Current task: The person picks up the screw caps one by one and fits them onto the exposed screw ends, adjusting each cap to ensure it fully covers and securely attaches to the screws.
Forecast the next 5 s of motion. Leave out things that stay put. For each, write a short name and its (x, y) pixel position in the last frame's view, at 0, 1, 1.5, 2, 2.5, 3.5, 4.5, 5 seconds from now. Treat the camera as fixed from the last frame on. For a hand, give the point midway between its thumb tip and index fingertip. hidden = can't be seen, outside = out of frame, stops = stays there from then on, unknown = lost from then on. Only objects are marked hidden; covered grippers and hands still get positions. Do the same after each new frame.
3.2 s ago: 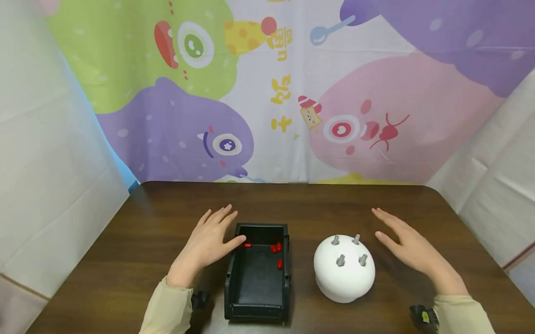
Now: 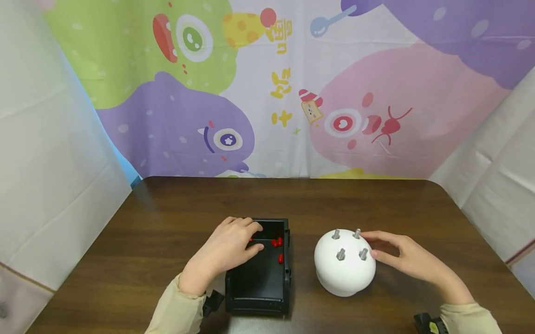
left hand: (261, 236) (273, 244) (276, 248) (277, 255) (274, 256) (271, 260) stops

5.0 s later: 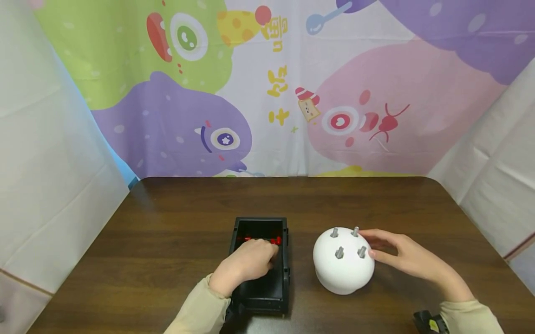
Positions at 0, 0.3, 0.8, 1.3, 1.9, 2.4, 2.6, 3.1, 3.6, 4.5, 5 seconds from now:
red screw cap: hidden hidden hidden hidden hidden (289, 239) (293, 239) (299, 234) (306, 234) (315, 233) (323, 235)
left hand: (269, 259) (270, 256) (269, 252) (274, 246) (282, 241) (288, 239) (292, 237) (299, 233) (305, 232) (314, 232) (322, 233)

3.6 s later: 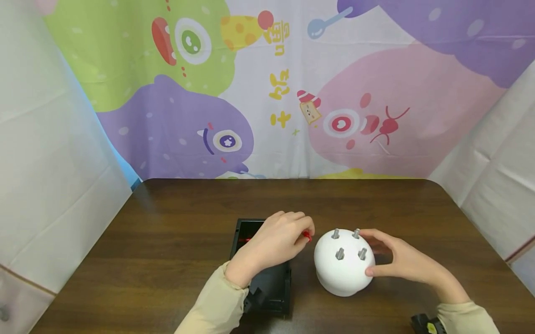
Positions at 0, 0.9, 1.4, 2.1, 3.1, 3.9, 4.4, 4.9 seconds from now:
red screw cap: (307, 235) (316, 233) (324, 235) (335, 228) (351, 229) (354, 228) (356, 227) (359, 227)
left hand: (306, 233) (315, 233) (323, 234) (333, 228) (345, 226) (347, 224) (351, 225) (353, 225)

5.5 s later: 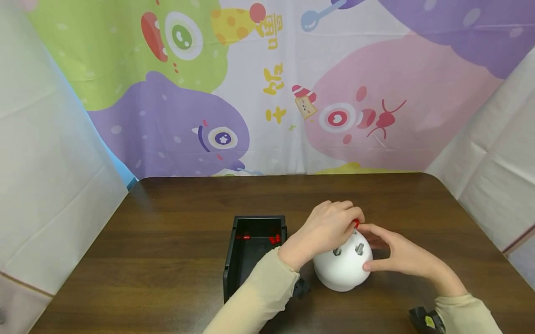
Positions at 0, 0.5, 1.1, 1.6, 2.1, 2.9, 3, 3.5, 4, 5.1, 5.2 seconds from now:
left hand: (351, 220) (351, 221) (350, 222) (350, 223) (349, 225) (349, 222) (346, 221) (331, 221) (311, 223) (274, 228) (273, 229)

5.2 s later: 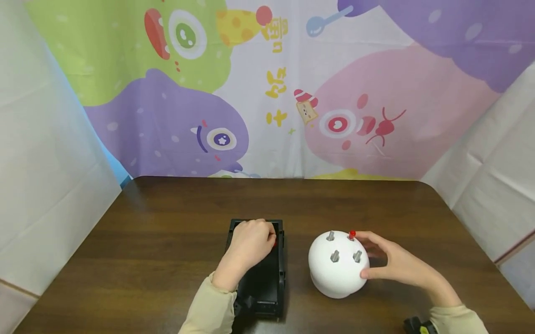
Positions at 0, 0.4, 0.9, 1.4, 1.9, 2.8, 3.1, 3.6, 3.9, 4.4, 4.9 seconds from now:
left hand: (271, 233) (272, 237) (268, 227) (265, 223) (265, 235) (268, 241) (267, 243) (267, 245) (270, 242) (268, 246) (268, 246)

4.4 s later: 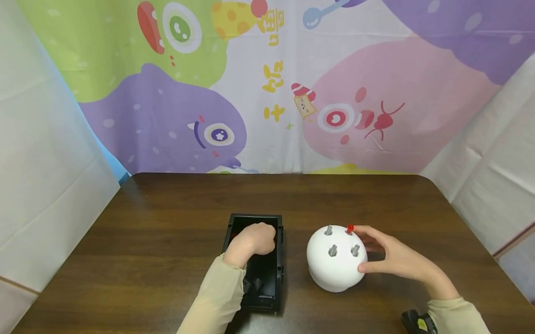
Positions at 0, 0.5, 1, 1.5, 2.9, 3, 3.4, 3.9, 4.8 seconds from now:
red screw cap: hidden hidden hidden hidden (289, 220) (291, 221) (296, 223) (304, 224) (316, 223)
left hand: (266, 242) (266, 242) (265, 239) (268, 231) (285, 221) (287, 220) (292, 221) (299, 222) (311, 221)

